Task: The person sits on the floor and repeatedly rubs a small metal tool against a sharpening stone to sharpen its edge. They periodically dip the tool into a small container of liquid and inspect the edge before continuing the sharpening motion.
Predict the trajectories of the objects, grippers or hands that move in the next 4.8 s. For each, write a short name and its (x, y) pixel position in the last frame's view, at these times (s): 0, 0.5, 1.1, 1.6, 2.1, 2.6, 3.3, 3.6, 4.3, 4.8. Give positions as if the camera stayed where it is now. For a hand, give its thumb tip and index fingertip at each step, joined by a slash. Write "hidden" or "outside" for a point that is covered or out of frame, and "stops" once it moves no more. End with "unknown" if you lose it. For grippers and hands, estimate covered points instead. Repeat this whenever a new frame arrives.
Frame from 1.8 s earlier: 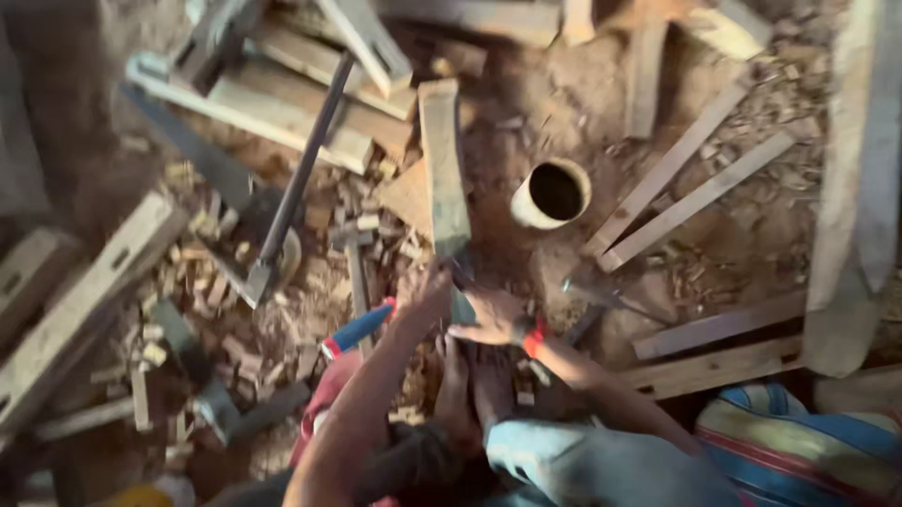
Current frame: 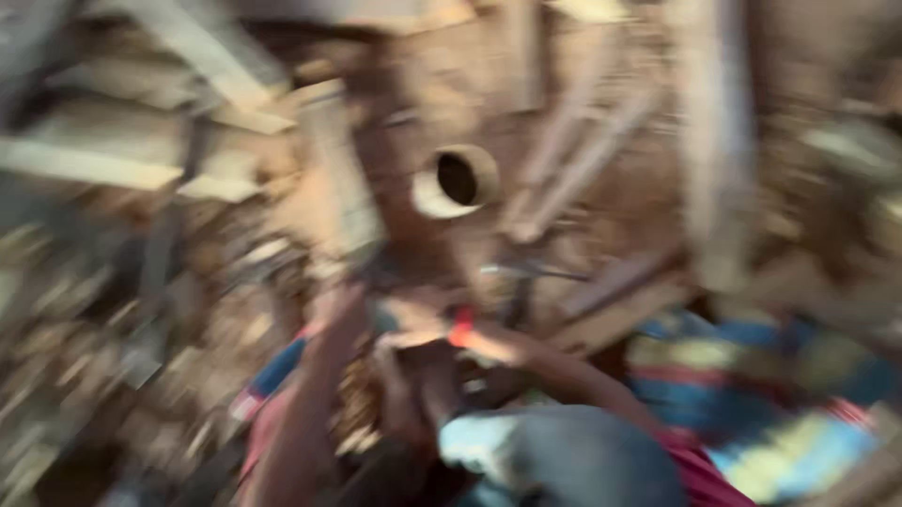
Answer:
chisel with blue and red handle: (299, 349) hidden hidden hidden hidden (308, 323) (327, 410) (315, 367) (312, 380) (302, 354)
left hand: (367, 327)/(370, 302) (364, 322)/(369, 305) (380, 317)/(385, 303) (385, 318)/(388, 305) (374, 312)/(375, 302) (362, 318)/(361, 310) (376, 335)/(376, 309) (373, 323)/(371, 305) stops
right hand: (390, 360)/(388, 318) (388, 370)/(391, 331) (417, 386)/(421, 354) (406, 376)/(410, 342) (398, 372)/(399, 336) (378, 362)/(379, 323) (394, 374)/(382, 319) (384, 354)/(391, 313) (389, 361)/(387, 321) (390, 363)/(389, 323)

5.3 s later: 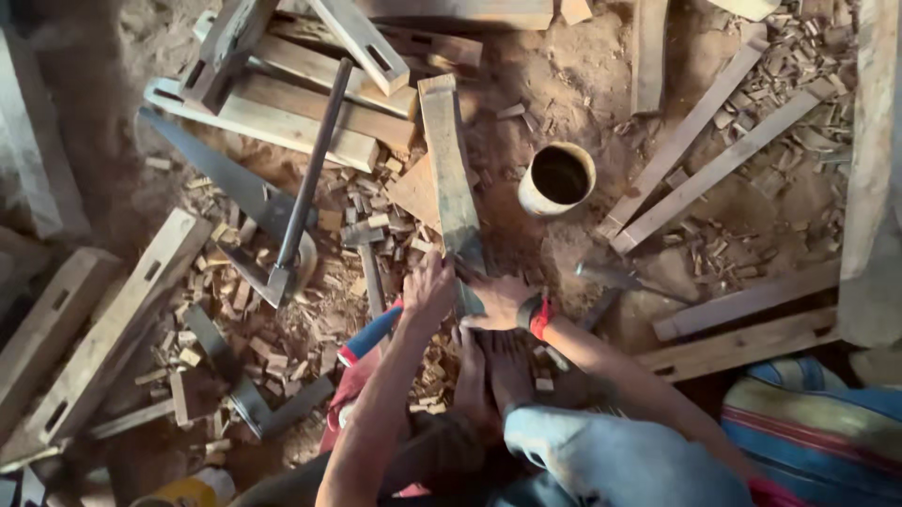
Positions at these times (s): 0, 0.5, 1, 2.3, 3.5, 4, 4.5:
chisel with blue and red handle: (392, 315) (397, 339) (405, 368) (486, 330) (480, 332) (446, 350) (455, 349)
left hand: (449, 296)/(450, 273) (454, 309)/(453, 294) (457, 330)/(462, 300) (481, 289)/(507, 296) (479, 308)/(506, 299) (430, 301)/(453, 306) (438, 298)/(461, 309)
right hand: (466, 338)/(470, 293) (468, 350)/(472, 300) (476, 367)/(476, 299) (478, 274)/(494, 273) (509, 305)/(508, 292) (551, 171)/(552, 167) (552, 163)/(554, 163)

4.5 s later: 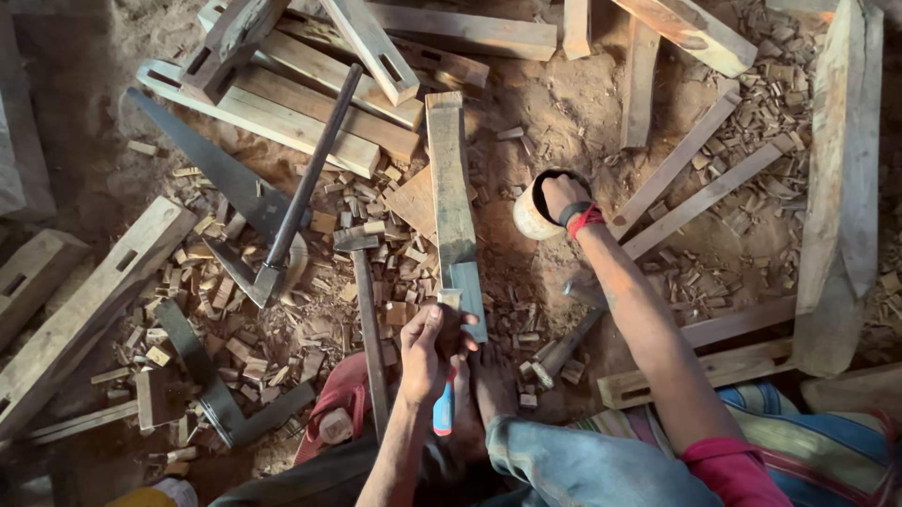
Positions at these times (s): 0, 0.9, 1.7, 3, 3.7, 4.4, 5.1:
chisel with blue and red handle: (447, 361) (385, 346) (375, 307) (378, 311) (386, 381) (380, 349) (377, 345)
left hand: (433, 309)/(454, 321) (453, 311)/(454, 293) (438, 305)/(440, 288) (438, 315)/(445, 290) (442, 332)/(445, 314) (437, 325)/(440, 302) (436, 328)/(437, 305)
right hand: (543, 187)/(545, 187) (510, 292)/(500, 273) (460, 343)/(455, 302) (452, 349)/(459, 312) (456, 379)/(463, 324) (450, 368)/(455, 320) (444, 357)/(457, 315)

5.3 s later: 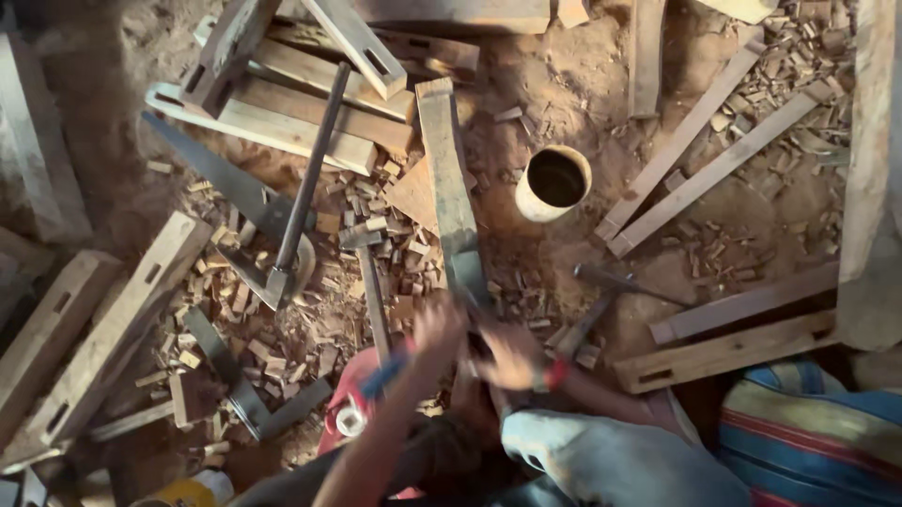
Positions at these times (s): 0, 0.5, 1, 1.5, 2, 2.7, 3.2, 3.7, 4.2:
chisel with blue and red handle: (400, 361) (405, 381) (404, 376) (401, 356) (397, 325) (406, 373) (406, 365) (397, 342) (398, 312)
left hand: (454, 320)/(456, 299) (458, 319)/(458, 298) (455, 327)/(457, 307) (456, 313)/(458, 297) (456, 304)/(458, 283) (458, 324)/(466, 297) (460, 315)/(464, 290) (456, 310)/(461, 285) (455, 302)/(457, 279)

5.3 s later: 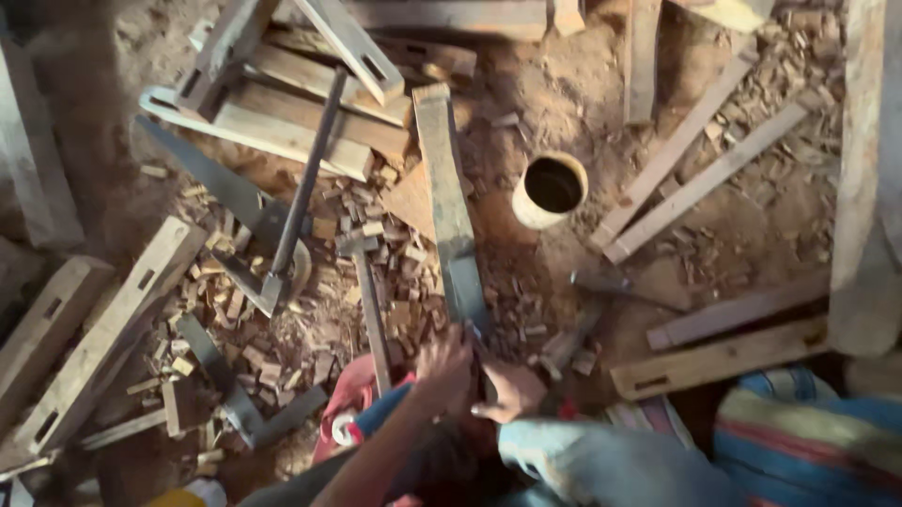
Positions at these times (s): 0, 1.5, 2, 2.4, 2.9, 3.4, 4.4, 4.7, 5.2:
chisel with blue and red handle: (403, 390) (390, 320) (391, 336) (389, 329) (394, 361) (401, 382) (388, 324) (400, 368) (430, 321)
left hand: (454, 328)/(455, 313) (445, 311)/(447, 291) (446, 321)/(447, 302) (448, 320)/(447, 302) (451, 327)/(457, 299) (452, 333)/(457, 317) (446, 310)/(449, 294) (457, 333)/(466, 304) (426, 281)/(446, 293)
right hand: (466, 377)/(467, 317) (457, 345)/(463, 313) (458, 351)/(459, 310) (457, 349)/(463, 300) (463, 360)/(472, 305) (465, 371)/(474, 318) (456, 349)/(470, 312) (459, 366)/(464, 309) (462, 276)/(462, 235)

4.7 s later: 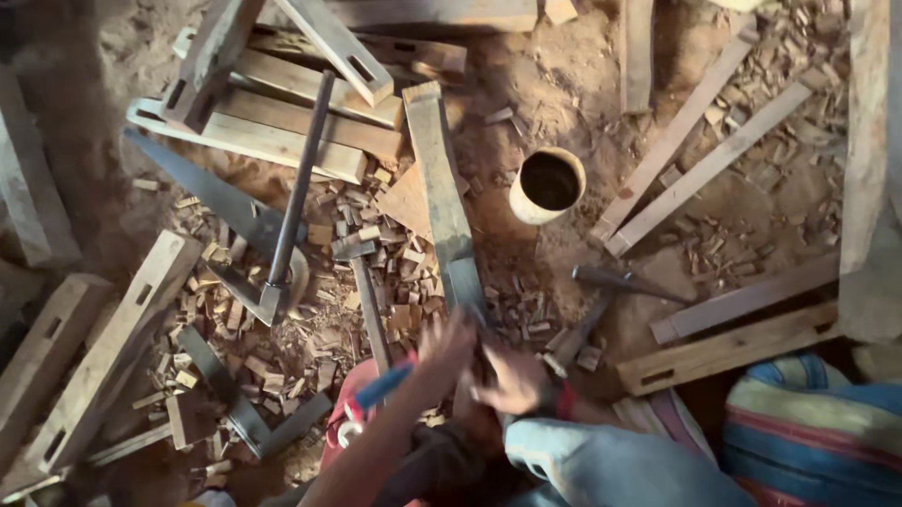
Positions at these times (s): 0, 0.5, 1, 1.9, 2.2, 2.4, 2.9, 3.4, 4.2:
chisel with blue and red handle: (403, 370) (431, 324) (479, 327) (473, 328) (475, 335) (472, 346) (456, 355) (453, 341) (499, 180)
left hand: (460, 333)/(467, 302) (425, 284)/(446, 295) (473, 302)/(498, 306) (467, 313)/(488, 326) (468, 318)/(487, 325) (466, 320)/(482, 324) (448, 334)/(473, 340) (459, 316)/(457, 303) (535, 182)/(536, 183)
right hand: (463, 367)/(465, 309) (461, 277)/(458, 236) (485, 284)/(483, 283) (490, 301)/(486, 287) (515, 263)/(508, 257) (550, 171)/(548, 162) (540, 176)/(541, 171) (559, 165)/(548, 160) (597, 150)/(593, 129)

